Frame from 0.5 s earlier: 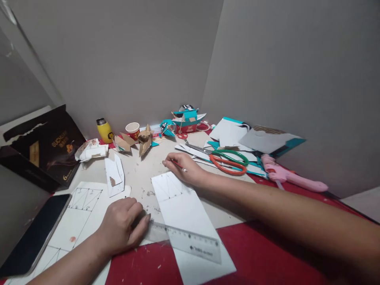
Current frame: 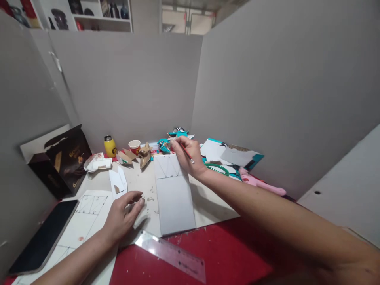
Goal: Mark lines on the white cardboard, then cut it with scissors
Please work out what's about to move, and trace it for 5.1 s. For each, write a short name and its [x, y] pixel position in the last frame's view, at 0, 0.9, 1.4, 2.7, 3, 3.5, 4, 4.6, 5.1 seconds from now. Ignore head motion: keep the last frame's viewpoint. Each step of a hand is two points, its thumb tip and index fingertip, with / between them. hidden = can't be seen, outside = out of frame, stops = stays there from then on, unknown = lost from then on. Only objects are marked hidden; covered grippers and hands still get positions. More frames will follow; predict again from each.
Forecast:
white cardboard strip: [174, 192] [149, 214] [145, 207] [149, 178] [142, 168] [140, 169] [143, 188] [161, 231] [166, 232]
clear plastic ruler: [170, 255] [170, 255] [170, 255] [170, 255] [170, 255] [156, 244] [166, 271] [181, 180] [172, 184]
red pencil: [185, 153] [171, 172] [185, 180] [187, 180] [181, 182] [188, 270] [199, 273] [225, 193] [211, 187]
left hand: [143, 201]/[144, 196] [128, 183]/[129, 188] [136, 189]/[136, 197] [140, 193]/[139, 189] [130, 185]/[129, 180] [129, 186]/[123, 176] [120, 181]/[116, 174] [153, 180]/[154, 179] [154, 185]/[154, 180]
right hand: [172, 140]/[174, 149] [149, 162]/[149, 169] [160, 174]/[157, 179] [161, 175]/[161, 181] [161, 178]/[162, 185] [181, 257]/[165, 250] [204, 272]/[179, 272] [198, 183]/[194, 182] [185, 183]/[185, 186]

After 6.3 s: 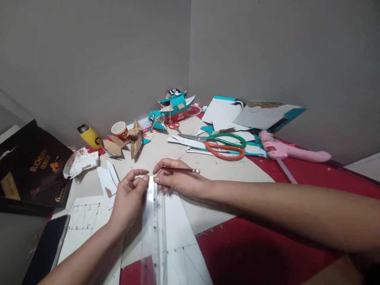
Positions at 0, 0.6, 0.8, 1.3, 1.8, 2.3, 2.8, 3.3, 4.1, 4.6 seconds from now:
clear plastic ruler: [154, 234] [164, 230] [163, 229] [154, 227] [157, 225] [158, 227] [159, 227] [161, 231] stops
red pencil: [178, 169] [186, 170] [187, 170] [191, 173] [198, 165] [199, 166] [197, 166] [190, 170] [183, 173] [183, 175]
left hand: [150, 175]/[148, 175] [161, 195]/[158, 195] [161, 195]/[158, 195] [158, 196]/[149, 182] [157, 196]/[146, 179] [158, 196]/[149, 183] [158, 196]/[149, 182] [159, 195]/[151, 183] stops
right hand: [154, 179]/[155, 174] [159, 176]/[159, 172] [160, 176]/[160, 173] [167, 168]/[163, 166] [167, 156]/[162, 167] [168, 157]/[162, 170] [166, 167]/[162, 170] [164, 182]/[164, 187] [171, 196]/[171, 195] [171, 201]/[170, 200]

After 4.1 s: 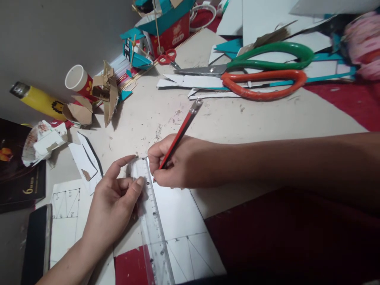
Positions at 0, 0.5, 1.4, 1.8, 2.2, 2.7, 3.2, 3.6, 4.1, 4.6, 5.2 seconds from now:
clear plastic ruler: [153, 224] [152, 225] [151, 224] [152, 224] [152, 224] [152, 224] [151, 224] [135, 226] [131, 223] stops
red pencil: [178, 139] [178, 142] [178, 150] [178, 148] [181, 148] [181, 148] [182, 148] [185, 135] [181, 130] stops
left hand: [145, 175]/[137, 160] [145, 176]/[137, 160] [148, 175]/[137, 160] [146, 175]/[137, 161] [147, 176]/[137, 160] [147, 176]/[138, 161] [147, 175]/[139, 160] [129, 176]/[119, 158] [129, 177]/[120, 162] [129, 179]/[119, 165] [129, 178]/[120, 166]
right hand: [160, 178]/[159, 178] [161, 182]/[159, 184] [158, 183]/[160, 187] [159, 183]/[162, 185] [160, 183]/[163, 187] [159, 184]/[161, 186] [161, 185]/[162, 185] [152, 176]/[151, 174] [149, 170]/[148, 164] [149, 166]/[149, 165] [152, 173]/[148, 166]

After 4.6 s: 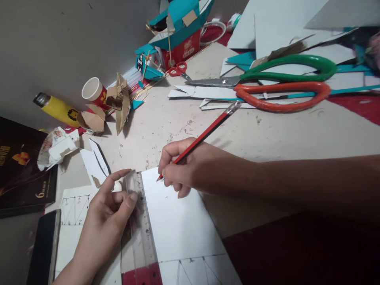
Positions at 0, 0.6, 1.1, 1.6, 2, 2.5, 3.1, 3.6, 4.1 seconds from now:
clear plastic ruler: [141, 235] [141, 233] [142, 236] [141, 242] stops
red pencil: [199, 140] [200, 141] [203, 146] [202, 185] [197, 188] stops
right hand: [163, 176]/[164, 175] [166, 184]/[162, 176] [166, 182]/[160, 184] [167, 205]/[158, 213] [163, 206]/[157, 213] [162, 204]/[157, 214] [165, 205]/[160, 216] stops

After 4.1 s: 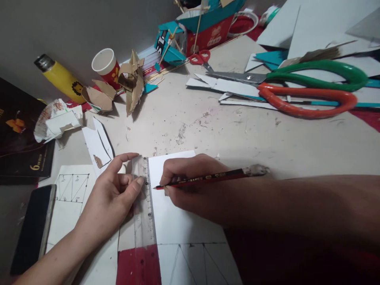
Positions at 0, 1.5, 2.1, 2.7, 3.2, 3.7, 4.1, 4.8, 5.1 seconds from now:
clear plastic ruler: [144, 223] [201, 220] [202, 216] [204, 218] [207, 225] stops
red pencil: [211, 178] [275, 118] [275, 119] [281, 117] [302, 107] [270, 127] [266, 129] [259, 137] [253, 139]
left hand: [146, 174]/[139, 158] [194, 162]/[173, 148] [196, 161]/[176, 149] [195, 160]/[179, 148] [196, 162]/[181, 150] stops
right hand: [174, 189]/[171, 199] [216, 134]/[223, 134] [217, 136]/[226, 133] [222, 136]/[229, 134] [234, 154]/[244, 153] [230, 178]/[232, 176] [233, 182]/[232, 178] [230, 180]/[236, 182] [226, 180]/[229, 184]

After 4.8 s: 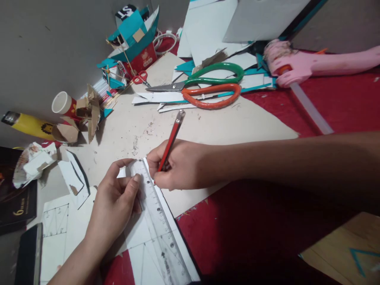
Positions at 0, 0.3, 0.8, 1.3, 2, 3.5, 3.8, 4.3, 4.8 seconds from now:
clear plastic ruler: [158, 222] [157, 221] [157, 221] [157, 220] [155, 223] [140, 208] [147, 206] [147, 200] [147, 199]
red pencil: [170, 142] [171, 144] [173, 147] [173, 146] [175, 138] [170, 177] [203, 204] [193, 186] [182, 170]
left hand: [142, 172]/[136, 164] [142, 172]/[136, 164] [143, 173]/[136, 165] [141, 173]/[136, 164] [141, 173]/[136, 164] [124, 249]/[122, 229] [138, 240]/[136, 218] [139, 239]/[136, 215] [139, 241]/[138, 213]
right hand: [160, 180]/[160, 182] [160, 180]/[159, 183] [160, 181]/[161, 182] [159, 181]/[160, 182] [157, 178]/[157, 179] [174, 193]/[161, 193] [179, 195]/[164, 192] [181, 186]/[164, 186] [184, 185]/[165, 185]

